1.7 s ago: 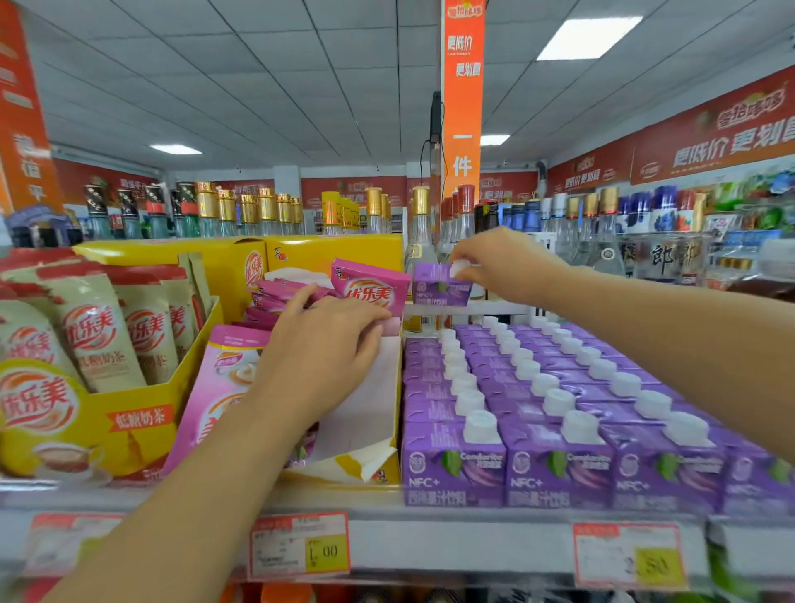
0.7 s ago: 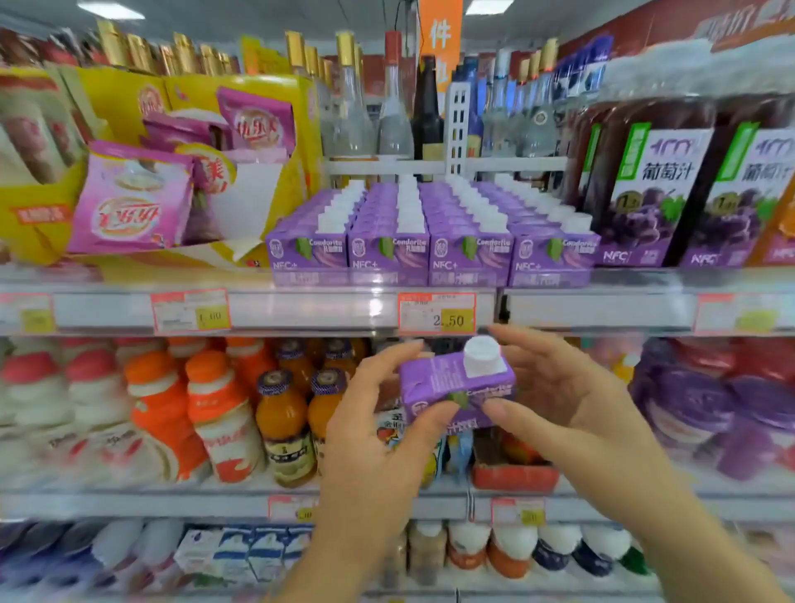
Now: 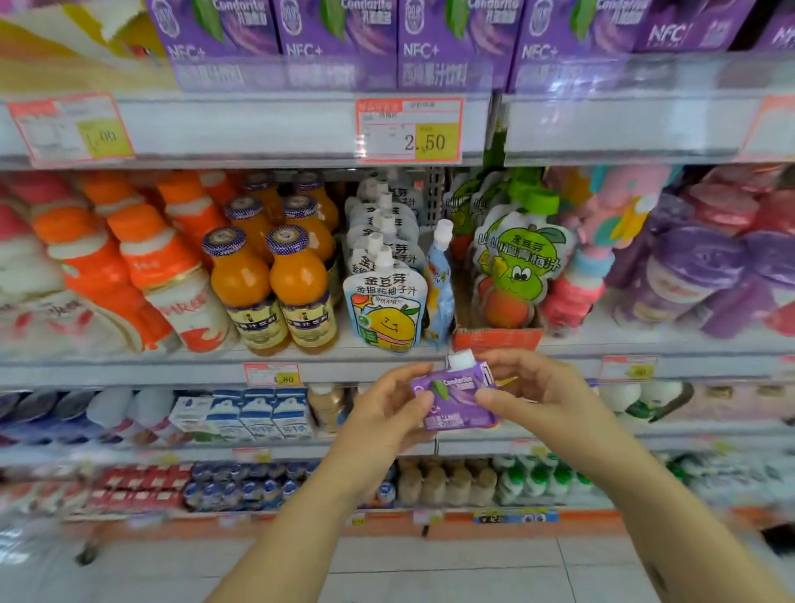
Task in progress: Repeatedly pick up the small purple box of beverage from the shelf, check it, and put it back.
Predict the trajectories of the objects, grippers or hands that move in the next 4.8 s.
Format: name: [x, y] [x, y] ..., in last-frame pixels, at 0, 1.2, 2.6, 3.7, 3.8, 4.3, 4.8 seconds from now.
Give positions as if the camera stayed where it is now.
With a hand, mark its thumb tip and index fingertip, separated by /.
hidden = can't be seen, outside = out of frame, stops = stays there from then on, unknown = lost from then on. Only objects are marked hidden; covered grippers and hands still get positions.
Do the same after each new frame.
small purple juice carton: [455, 395] [454, 370] [433, 341] outside outside outside outside
left hand: [433, 393]/[436, 367] [406, 349]/[424, 323] [405, 335]/[423, 308] outside outside outside outside
right hand: [476, 391]/[471, 362] [489, 360]/[461, 359] [452, 348]/[452, 308] outside outside outside outside

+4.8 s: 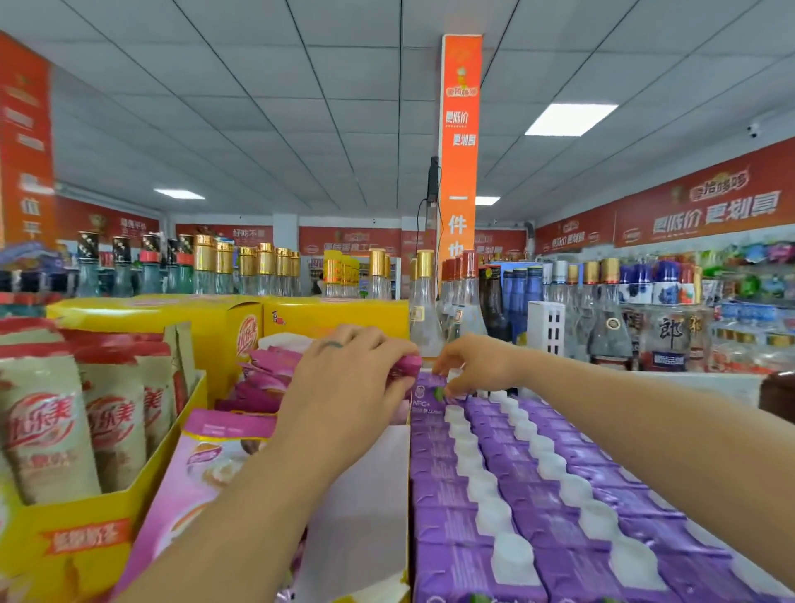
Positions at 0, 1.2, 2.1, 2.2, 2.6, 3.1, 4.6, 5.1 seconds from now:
small purple juice carton: [605, 581] [605, 581] [714, 584] outside outside outside outside outside
left hand: [418, 364]/[424, 335] [581, 544]/[554, 521] [716, 582]/[643, 466] outside/[784, 585] outside outside outside outside
right hand: [441, 390]/[432, 372] outside/[590, 489] outside/[758, 522] outside unknown

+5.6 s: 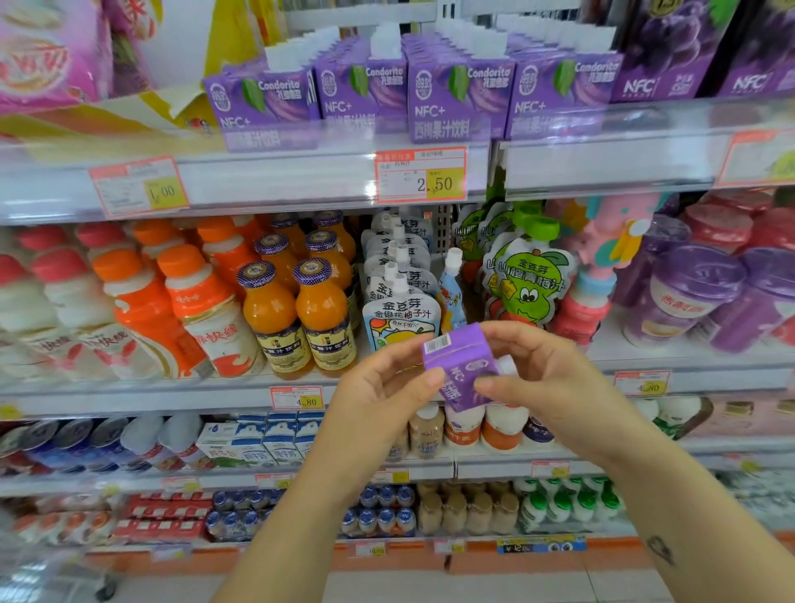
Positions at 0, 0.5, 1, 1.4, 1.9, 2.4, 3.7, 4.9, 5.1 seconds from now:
small purple juice carton: [463, 367] [471, 371] [456, 370] [416, 232] outside [347, 18] [360, 102] stops
small purple juice carton: [361, 94] [361, 94] [361, 94] [361, 94] hidden hidden [362, 20] [331, 398] [348, 425]
left hand: [441, 377]/[439, 332] [434, 378]/[444, 347] [424, 340]/[449, 348] [391, 246]/[379, 171] outside [258, 49]/[284, 57] [257, 48]/[281, 50] [320, 424]/[307, 384] [333, 445]/[325, 399]
right hand: [465, 387]/[461, 336] [451, 365]/[452, 323] [477, 333]/[449, 350] [460, 212]/[430, 171] [348, 2]/outside [348, 17]/outside outside [346, 416]/[338, 378] [363, 441]/[359, 402]

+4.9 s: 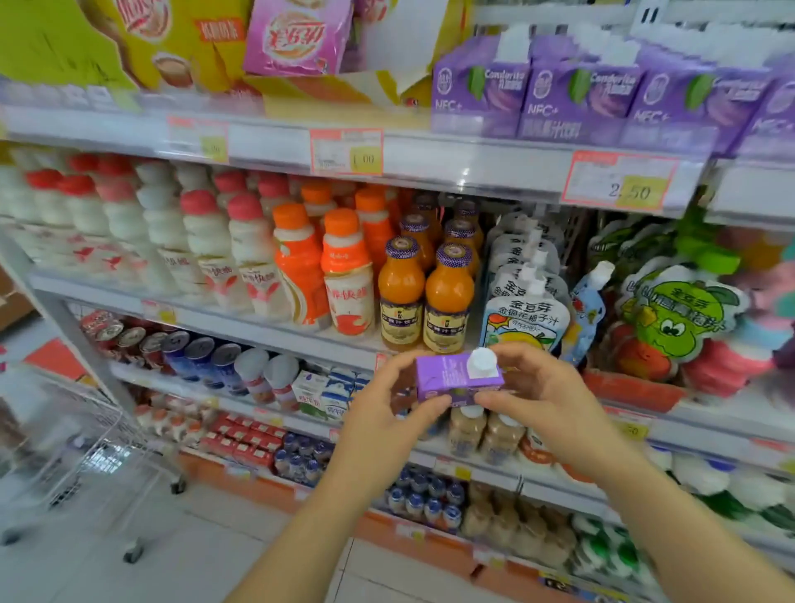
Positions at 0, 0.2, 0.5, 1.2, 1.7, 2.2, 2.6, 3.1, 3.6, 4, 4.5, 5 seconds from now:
small purple juice carton: [458, 375] [466, 405] [477, 404] [568, 393] [625, 371] [627, 383] [609, 390] [605, 352] [659, 36] outside [592, 15] [581, 72]
left hand: [448, 395]/[444, 355] [459, 418]/[449, 375] [462, 417]/[458, 378] [541, 369]/[564, 402] [598, 373]/[604, 368] [575, 376]/[602, 344] [585, 353]/[608, 377] [585, 373]/[589, 293] [652, 56]/outside outside outside/[525, 29] outside/[521, 34]
right hand: [472, 395]/[473, 358] [482, 423]/[486, 386] [498, 431]/[495, 386] [600, 405]/[569, 325] [664, 373]/[650, 354] [687, 368]/[660, 369] [631, 409]/[634, 359] [640, 376]/[634, 316] [680, 141]/[707, 8] outside outside [585, 26]/[565, 56]

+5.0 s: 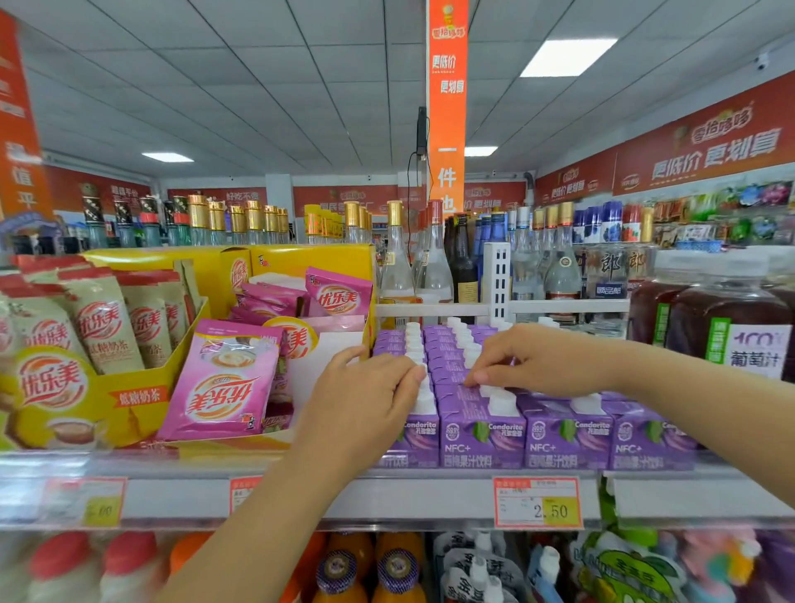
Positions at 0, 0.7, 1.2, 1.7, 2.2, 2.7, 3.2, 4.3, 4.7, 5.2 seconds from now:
small purple juice carton: hidden [465, 370] [496, 346] outside outside outside outside outside outside outside
left hand: [421, 367]/[422, 376] [420, 365]/[426, 372] [478, 375]/[455, 314] outside/[533, 590] outside outside outside outside outside outside
right hand: [469, 375]/[459, 387] [464, 346]/[463, 347] [533, 311]/[521, 298] outside/[571, 589] outside outside outside outside outside outside

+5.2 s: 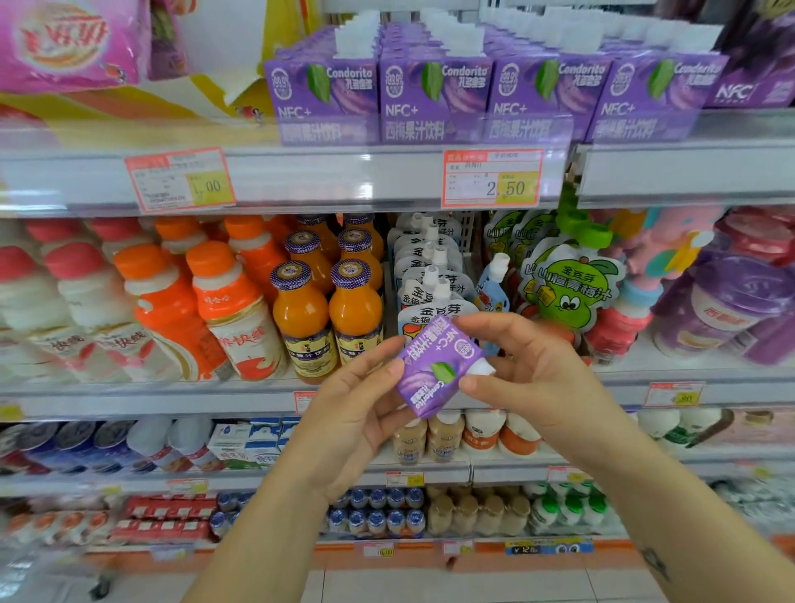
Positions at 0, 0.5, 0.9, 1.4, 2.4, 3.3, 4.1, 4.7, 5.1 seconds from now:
small purple juice carton: [441, 366] [427, 357] [416, 247] outside [425, 55] [425, 55] hidden hidden hidden
small purple juice carton: hidden hidden hidden hidden hidden outside [442, 278] [432, 379] [416, 369]
left hand: [404, 368]/[417, 340] [402, 357]/[417, 333] [366, 207]/[399, 233] outside outside/[340, 6] outside [430, 313]/[423, 258] [420, 408]/[386, 385] [395, 382]/[402, 363]
right hand: [460, 376]/[453, 324] [456, 382]/[443, 307] [448, 257]/[424, 188] outside outside/[443, 43] outside [457, 321]/[463, 236] [439, 392]/[428, 339] [446, 393]/[413, 311]

